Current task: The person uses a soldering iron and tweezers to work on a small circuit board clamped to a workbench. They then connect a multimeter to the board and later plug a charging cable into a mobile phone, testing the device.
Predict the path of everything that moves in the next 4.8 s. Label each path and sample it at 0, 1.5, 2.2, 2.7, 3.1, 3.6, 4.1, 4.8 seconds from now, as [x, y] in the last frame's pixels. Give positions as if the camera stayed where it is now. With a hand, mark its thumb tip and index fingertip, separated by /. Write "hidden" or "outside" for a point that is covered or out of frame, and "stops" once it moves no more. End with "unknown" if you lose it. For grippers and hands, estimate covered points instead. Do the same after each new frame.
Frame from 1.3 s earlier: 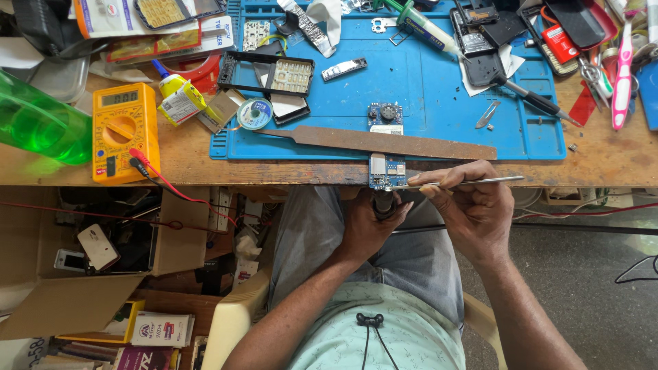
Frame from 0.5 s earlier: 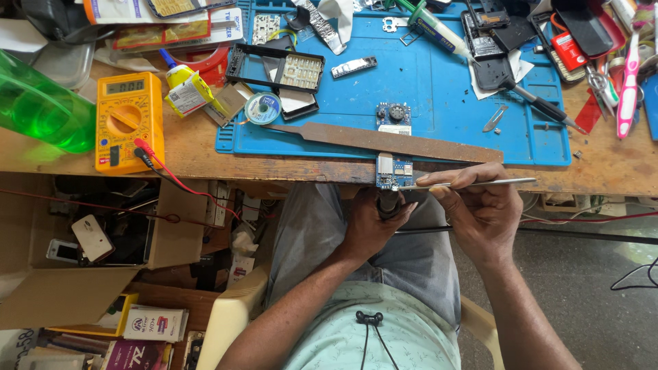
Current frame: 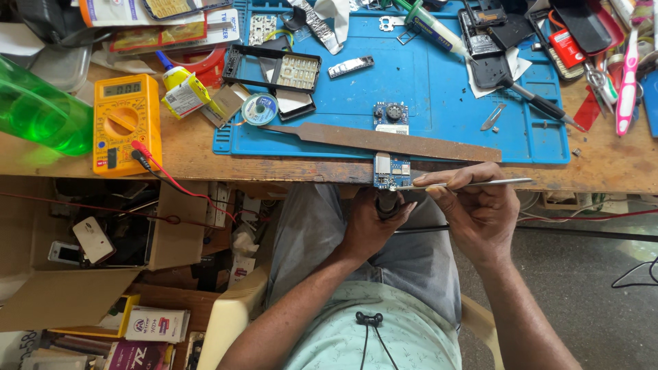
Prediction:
metal tweezers: [466, 184] [466, 185] [466, 185] [467, 184] [467, 184] [467, 186] [466, 187] [509, 212]
black hot-air soldering gun: [387, 203] [387, 204] [387, 203] [388, 203] [388, 202] [388, 203] [387, 204] [391, 235]
left hand: [413, 206]/[401, 200] [414, 208]/[401, 201] [414, 208]/[402, 201] [414, 206]/[404, 198] [414, 205]/[403, 201] [414, 206]/[404, 202] [413, 206]/[401, 201] [422, 244]/[409, 232]
right hand: [438, 189]/[454, 181] [438, 190]/[456, 183] [437, 190]/[457, 183] [440, 187]/[456, 180] [439, 187]/[457, 179] [438, 188]/[455, 181] [439, 191]/[458, 184] [527, 220]/[508, 227]

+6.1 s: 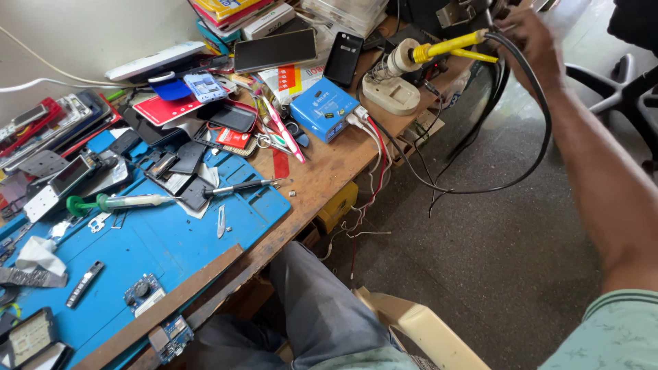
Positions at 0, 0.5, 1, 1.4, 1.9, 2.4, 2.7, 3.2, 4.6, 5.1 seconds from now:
blue phone circuit board with screen: [158, 317] [158, 317] [158, 317] [158, 317] [153, 312] [148, 300] [159, 292] [159, 286] [146, 300] [156, 301]
metal tweezers: hidden hidden hidden [293, 167] [275, 179] stops
long rusty metal file: [154, 316] [154, 316] [154, 316] [167, 301] outside [13, 334] [12, 337] outside stops

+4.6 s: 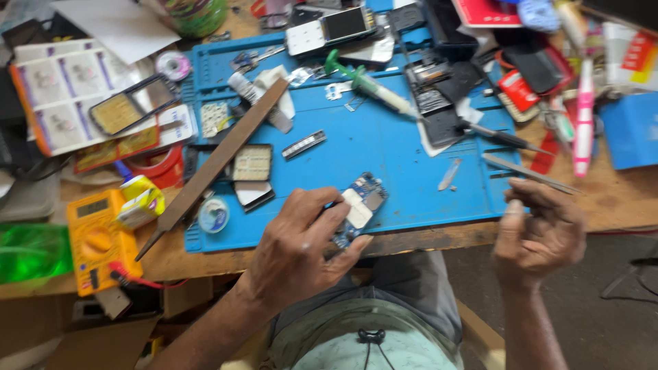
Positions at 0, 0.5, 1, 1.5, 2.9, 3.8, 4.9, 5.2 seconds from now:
blue phone circuit board with screen: [356, 210] [358, 214] [349, 215] [353, 224] [338, 211] [338, 211] [345, 202] [342, 202]
pink and white toothbrush: [584, 113] [584, 113] [585, 95] [586, 77] outside outside [410, 207] [413, 207]
left hand: [360, 243]/[341, 209] [365, 256]/[342, 221] [356, 251]/[339, 216] [360, 262]/[341, 228] outside outside [343, 219]/[343, 195] [343, 219]/[344, 195]
right hand: [518, 200]/[540, 193] [559, 138]/[570, 115] [553, 109]/[554, 82] [563, 130]/[588, 92] [8, 217]/outside outside [434, 248]/[414, 209] [447, 251]/[420, 211]

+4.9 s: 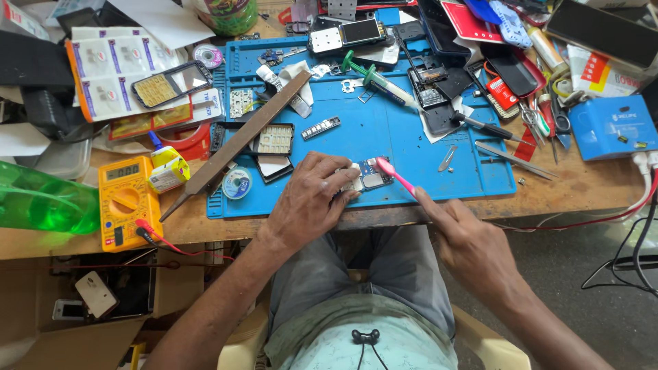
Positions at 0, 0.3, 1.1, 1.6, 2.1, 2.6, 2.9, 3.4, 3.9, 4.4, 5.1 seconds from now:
blue phone circuit board with screen: [360, 177] [357, 176] [360, 176] [361, 177] [361, 178] [363, 178] [363, 178] [362, 179] [363, 179] [365, 181] [326, 191]
pink and white toothbrush: [413, 190] [416, 190] [415, 183] [452, 165] [434, 191] [423, 192] [425, 200] [421, 201] [416, 191] [425, 143] [421, 149]
left hand: [355, 194]/[357, 172] [356, 195]/[358, 172] [357, 192]/[359, 171] [355, 193]/[360, 171] [352, 193]/[360, 171] [351, 192]/[361, 170] [353, 193]/[361, 171] [357, 193]/[362, 172] [355, 194]/[362, 173] [349, 195]/[362, 166] [329, 201]/[329, 190]
right hand: [435, 228]/[418, 190] [447, 230]/[423, 191] [450, 229]/[429, 191] [479, 212]/[456, 177] [481, 222]/[447, 186] [458, 230]/[434, 195] [455, 234]/[430, 196] [452, 237]/[426, 197] [455, 231]/[431, 193] [435, 177]/[424, 148] [453, 235]/[457, 221]

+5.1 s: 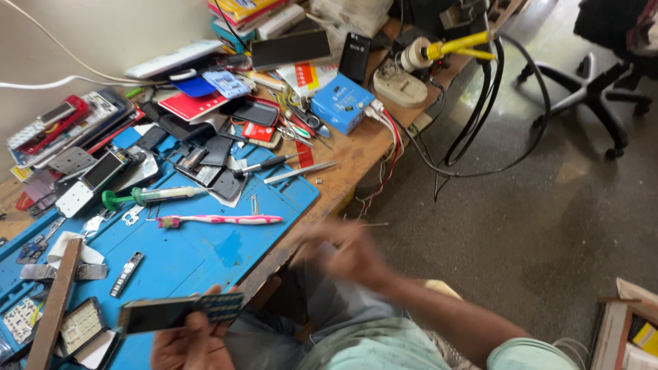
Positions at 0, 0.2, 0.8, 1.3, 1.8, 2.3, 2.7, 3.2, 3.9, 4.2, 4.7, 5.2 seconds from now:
blue phone circuit board with screen: [183, 311] [158, 334] [252, 315] [258, 315] [265, 318] [367, 264] [351, 197] [298, 209] [416, 245] [374, 243] [279, 275] [257, 327]
white multi-head charging cable: [391, 149] [391, 149] [391, 149] [391, 159] [388, 169] [439, 195] [377, 170] [409, 191] [330, 197] [333, 219] [398, 249] [352, 307]
left hand: [196, 314]/[192, 303] [172, 331]/[170, 318] [259, 316]/[258, 305] [266, 317]/[250, 301] [277, 326]/[270, 309] [373, 277]/[373, 244] [353, 212]/[360, 204] [306, 221]/[299, 194] [417, 285]/[407, 263] [371, 272]/[370, 259] [277, 283]/[283, 272] [253, 344]/[258, 320]
right hand: [307, 253]/[300, 241] [382, 179]/[378, 172] [390, 187]/[389, 181] [386, 166]/[388, 159] [360, 182]/[359, 194] [400, 206]/[385, 224] [373, 233]/[348, 236] [413, 213]/[389, 212] [394, 176]/[379, 165] [385, 210]/[369, 221] [416, 198]/[407, 186] [388, 177]/[377, 153]

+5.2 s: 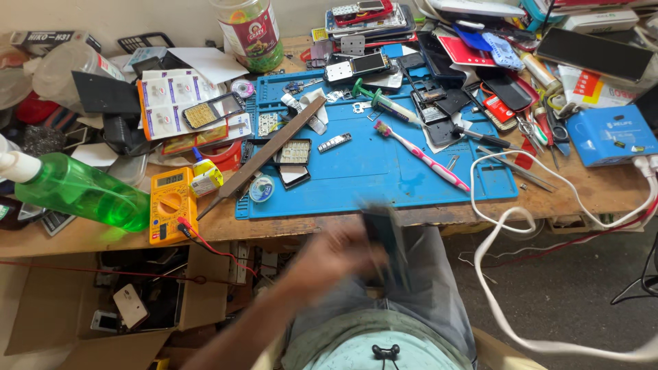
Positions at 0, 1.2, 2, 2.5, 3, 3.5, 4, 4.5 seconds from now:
blue phone circuit board with screen: [388, 250] [347, 83] [356, 92] [354, 92] [356, 89] [360, 91] [391, 104] [408, 118]
white multi-head charging cable: [493, 303] [414, 188] [420, 178] [420, 178] [435, 205] [442, 227] [393, 224] [387, 238]
left hand: [380, 257]/[389, 247] [353, 83]/[349, 75] [364, 95]/[357, 86] [366, 94]/[356, 84] [373, 101]/[357, 80] [377, 103]/[362, 80] [388, 117]/[389, 92] [405, 141]/[404, 125]
right hand: [608, 237]/[613, 208] [397, 120]/[396, 107] [394, 121]/[399, 106] [390, 120]/[395, 106] [391, 124]/[398, 109] [391, 126]/[398, 113] [427, 176]/[426, 167] [412, 145]/[415, 141]

